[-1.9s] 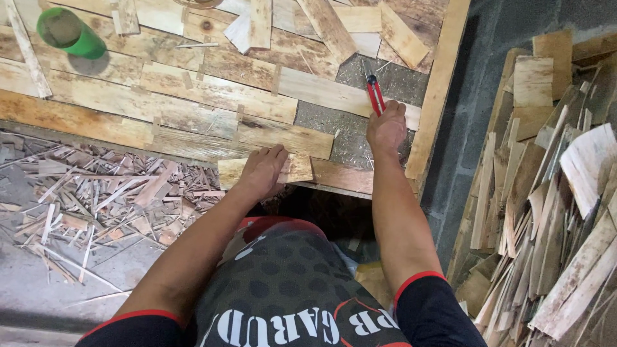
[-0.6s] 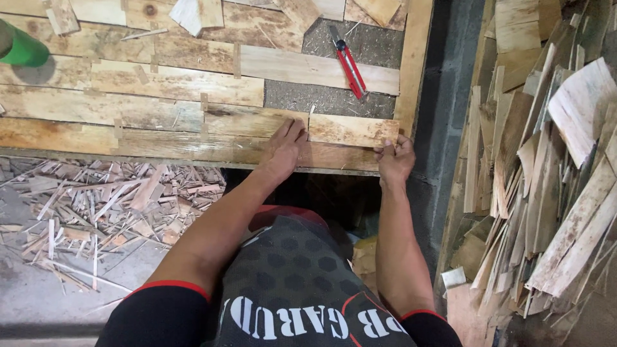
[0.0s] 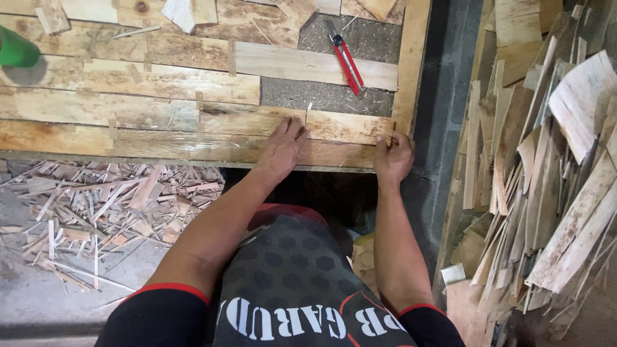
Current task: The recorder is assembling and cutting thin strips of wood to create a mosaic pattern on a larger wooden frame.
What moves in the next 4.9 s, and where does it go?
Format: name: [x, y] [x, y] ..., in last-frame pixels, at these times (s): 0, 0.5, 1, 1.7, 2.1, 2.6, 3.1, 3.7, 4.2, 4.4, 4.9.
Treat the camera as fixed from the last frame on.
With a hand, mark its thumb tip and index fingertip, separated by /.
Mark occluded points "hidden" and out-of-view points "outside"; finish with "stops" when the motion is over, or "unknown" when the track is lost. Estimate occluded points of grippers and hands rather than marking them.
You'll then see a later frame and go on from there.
short stained wood strip: [350, 128] [348, 127] [348, 126] [346, 126] [343, 127] [345, 126] [345, 125] [340, 125] [343, 118] stops
left hand: [296, 150]/[306, 128] [295, 156]/[308, 127] [296, 149]/[307, 126] [302, 149]/[315, 129] [305, 150]/[314, 128] [301, 149]/[315, 125] [302, 146]/[310, 127] [203, 131]/[201, 123] [135, 88]/[132, 83] [132, 86]/[133, 87] [129, 77]/[132, 76]
right hand: [380, 138]/[392, 133] [378, 140]/[389, 131] [377, 139]/[391, 131] [374, 140]/[386, 114] [370, 138]/[383, 112] [360, 139]/[358, 126] [344, 138]/[335, 129] [337, 134]/[334, 127] [337, 135]/[337, 126] [320, 140]/[320, 129] [235, 146]/[232, 137]

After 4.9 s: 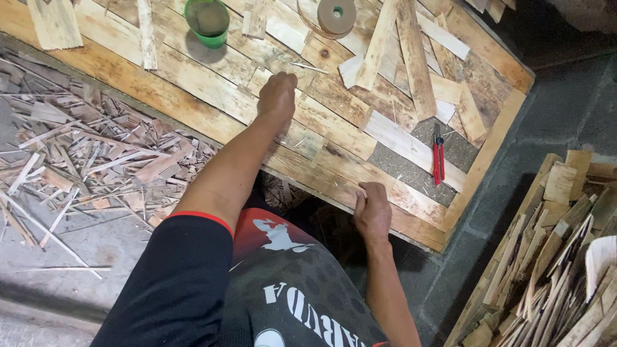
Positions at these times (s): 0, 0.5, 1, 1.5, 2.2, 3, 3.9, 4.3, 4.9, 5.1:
green cup with sponge: [207, 21] [207, 21] [207, 21] [219, 16] [248, 35] [350, 109] [341, 103] stops
small piece of brown tape: [292, 81] [316, 139] [309, 144] [332, 156] [351, 165] [363, 151] [345, 109] stops
left hand: [286, 91]/[289, 91] [317, 146]/[314, 140] [305, 141]/[301, 137] [250, 41]/outside [263, 51]/outside [355, 131]/[344, 78] [343, 108]/[327, 88] [347, 109]/[330, 96] [337, 100]/[322, 90] [341, 102]/[337, 81]
right hand: [360, 192]/[361, 184] [327, 155]/[331, 140] [316, 145]/[313, 145] [330, 157]/[329, 154] [351, 166]/[351, 165] [363, 154]/[364, 153] [350, 112]/[358, 110] [352, 115]/[361, 113] [360, 118]/[368, 121] [353, 117]/[362, 119]

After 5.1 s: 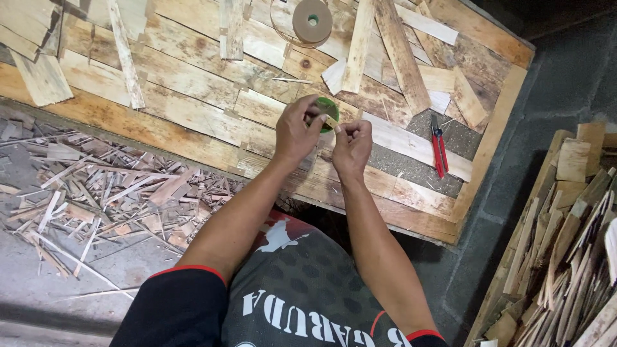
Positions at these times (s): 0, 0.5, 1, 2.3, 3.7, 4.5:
small piece of brown tape: [331, 122] [328, 116] [327, 112] [409, 213] [395, 206] [394, 203]
left hand: [322, 114]/[315, 94] [317, 110]/[306, 83] [317, 106]/[313, 94] [376, 223]/[387, 212] [376, 231]/[392, 210] [377, 234]/[394, 211]
right hand: [338, 126]/[347, 127] [339, 130]/[342, 114] [327, 141]/[332, 112] [409, 212]/[411, 210] [393, 205]/[397, 204] [391, 202]/[402, 199]

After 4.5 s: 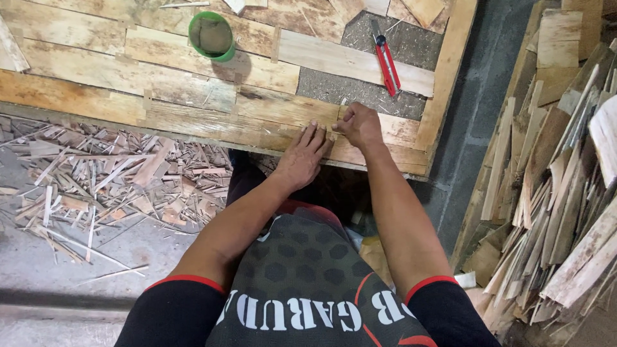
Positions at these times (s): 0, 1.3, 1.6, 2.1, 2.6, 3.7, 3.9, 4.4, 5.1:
red utility knife: [387, 63] [387, 63] [387, 63] [387, 63] [387, 63] [385, 60] [393, 63] [381, 115] [270, 146]
left hand: [318, 165]/[331, 135] [318, 163]/[330, 136] [317, 163]/[326, 135] [317, 164]/[326, 136] [314, 163]/[326, 138] [133, 128]/[146, 139] [134, 76]/[134, 78] outside [99, 22]/[106, 22]
right hand: [333, 127]/[346, 121] [333, 133]/[347, 123] [333, 142]/[345, 124] [331, 128]/[350, 125] [338, 150]/[347, 130] [378, 87]/[389, 78] [384, 91]/[396, 86] [357, 144]/[359, 137] [239, 190]/[242, 163]

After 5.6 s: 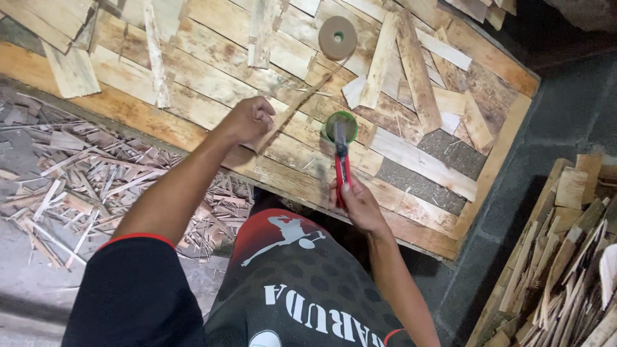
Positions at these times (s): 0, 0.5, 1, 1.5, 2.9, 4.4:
red utility knife: [342, 164] [322, 159] [326, 152] [314, 158] [317, 147] [317, 142]
left hand: [269, 124]/[273, 116] [284, 149]/[293, 128] [284, 138]/[287, 121] [278, 150]/[289, 137] [278, 132]/[282, 125] [285, 137]/[299, 119]
right hand: [341, 184]/[332, 187] [333, 172]/[331, 166] [336, 166]/[334, 157] [325, 169]/[323, 162] [328, 159]/[331, 159] [331, 155]/[330, 148]

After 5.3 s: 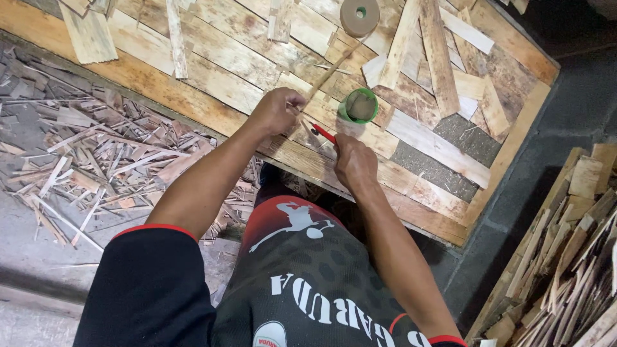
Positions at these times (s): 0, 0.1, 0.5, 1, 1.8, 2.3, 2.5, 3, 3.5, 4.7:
red utility knife: [325, 134] [327, 135] [331, 135] [342, 134] [336, 116] [329, 118] [327, 123] [330, 129] [342, 134] [323, 130]
roll of brown paper tape: [360, 14] [360, 16] [360, 16] [363, 18] [359, 16] [357, 18] [357, 19] [357, 19] [357, 19] [331, 17]
left hand: [301, 117]/[304, 105] [295, 119]/[297, 111] [291, 118]/[289, 111] [301, 103]/[308, 105] [304, 110]/[320, 94] [304, 110]/[321, 95] [304, 106]/[317, 80] [276, 114]/[283, 113] [309, 90]/[309, 93] [288, 124]/[299, 109]
right hand: [338, 147]/[338, 149] [339, 149]/[340, 150] [342, 148]/[343, 147] [351, 148]/[351, 143] [349, 132]/[347, 126] [342, 132]/[342, 132] [340, 136]/[339, 136] [340, 143]/[341, 140] [351, 149]/[350, 142] [338, 142]/[334, 131]

